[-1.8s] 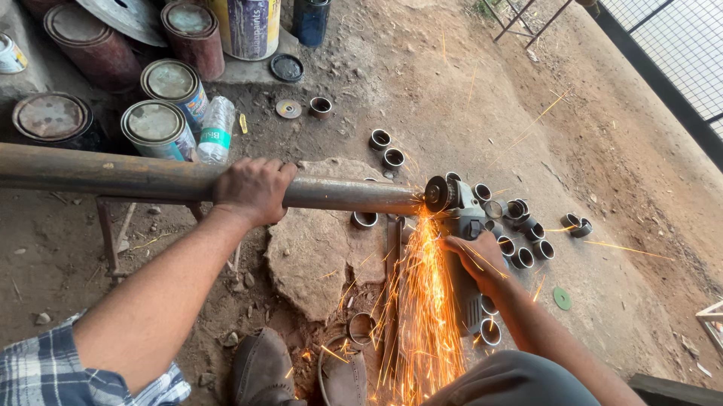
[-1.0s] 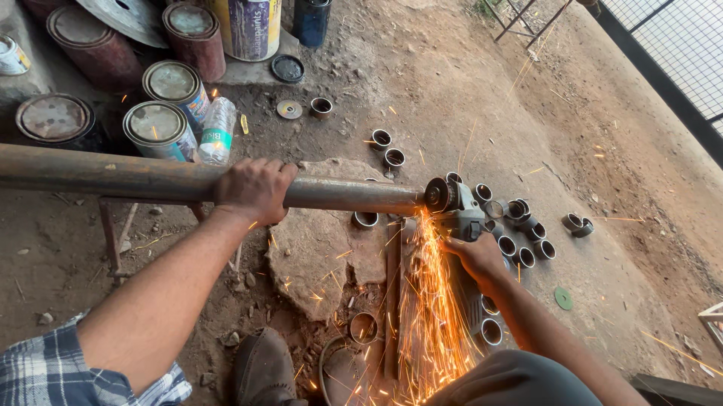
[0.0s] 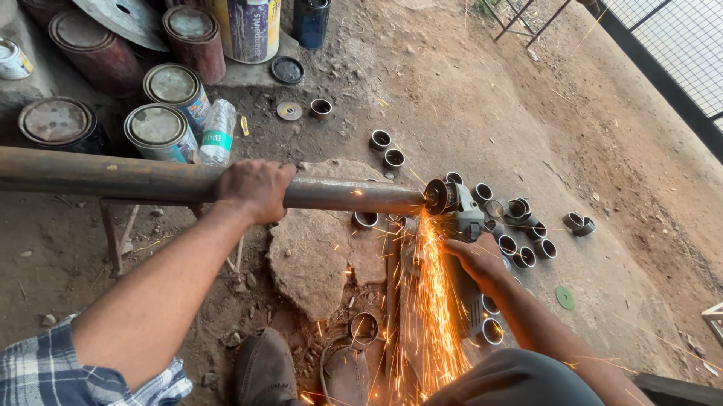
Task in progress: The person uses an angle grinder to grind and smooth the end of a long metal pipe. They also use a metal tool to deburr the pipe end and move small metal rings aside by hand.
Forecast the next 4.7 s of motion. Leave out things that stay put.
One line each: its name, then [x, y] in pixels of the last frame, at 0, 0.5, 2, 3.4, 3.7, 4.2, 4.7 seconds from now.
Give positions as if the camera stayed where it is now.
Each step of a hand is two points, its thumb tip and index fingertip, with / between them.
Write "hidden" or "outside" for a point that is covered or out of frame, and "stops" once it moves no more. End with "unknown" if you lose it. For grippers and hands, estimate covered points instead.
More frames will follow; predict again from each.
left hand: [274, 198]/[280, 182] [274, 200]/[280, 183] [283, 204]/[295, 174] [283, 201]/[288, 177] [283, 203]/[289, 177] [284, 205]/[286, 180] [288, 207]/[286, 180]

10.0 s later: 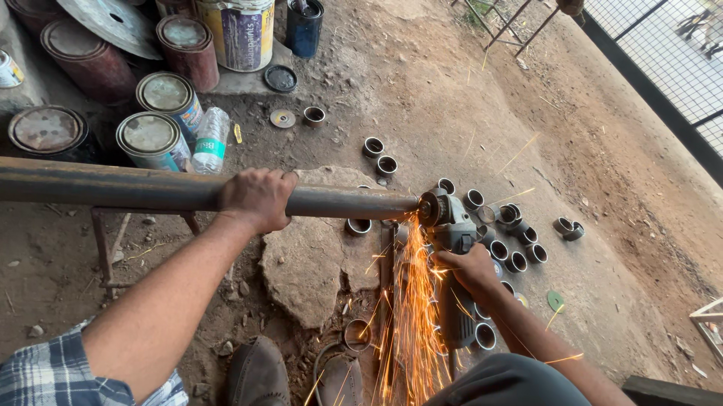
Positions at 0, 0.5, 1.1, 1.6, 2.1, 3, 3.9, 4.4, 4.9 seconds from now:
left hand: [280, 209]/[280, 190] [281, 221]/[285, 191] [290, 217]/[290, 187] [290, 219]/[288, 188] [291, 220]/[287, 189] [288, 216]/[286, 189] [284, 218]/[285, 195] [289, 197]/[295, 187] [288, 205]/[292, 187]
right hand: [437, 257]/[442, 261] [439, 248]/[443, 252] [442, 250]/[446, 254] [442, 250]/[445, 253] [443, 250]/[445, 254] [440, 257]/[447, 257] [442, 246]/[446, 251] [441, 244]/[447, 246] [443, 248]/[449, 255]

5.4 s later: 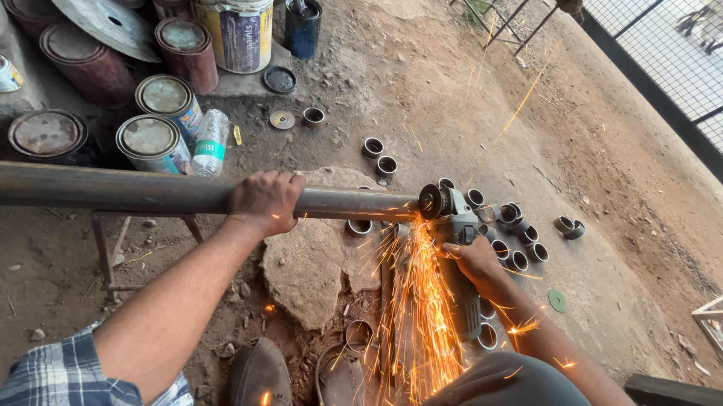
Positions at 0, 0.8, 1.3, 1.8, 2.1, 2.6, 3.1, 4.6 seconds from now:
left hand: [287, 207]/[291, 187] [288, 208]/[290, 187] [288, 207]/[289, 187] [285, 205]/[289, 189] [283, 209]/[289, 191] [288, 214]/[289, 192] [287, 214]/[289, 192] [290, 192]/[299, 187]

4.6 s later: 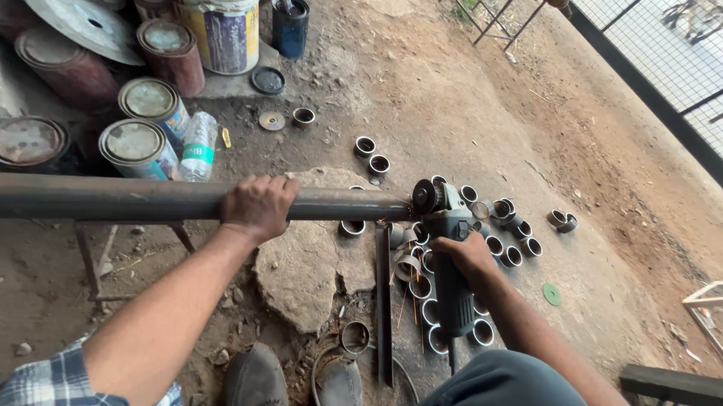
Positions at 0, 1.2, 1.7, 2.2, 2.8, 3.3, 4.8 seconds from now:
left hand: [280, 191]/[288, 185] [282, 186]/[285, 180] [277, 191]/[282, 185] [274, 199]/[280, 190] [273, 200]/[281, 189] [274, 200]/[280, 189] [286, 216]/[284, 193]

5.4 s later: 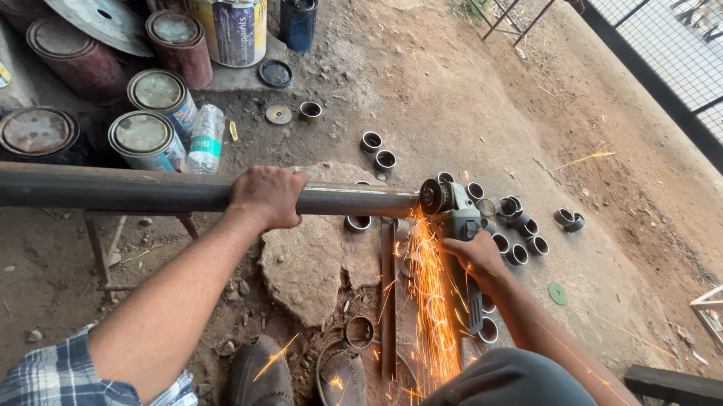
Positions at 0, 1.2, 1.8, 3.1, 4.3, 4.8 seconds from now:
left hand: [289, 214]/[289, 192] [289, 215]/[288, 193] [288, 214]/[288, 193] [285, 186]/[292, 178] [278, 197]/[288, 190] [279, 204]/[289, 191]

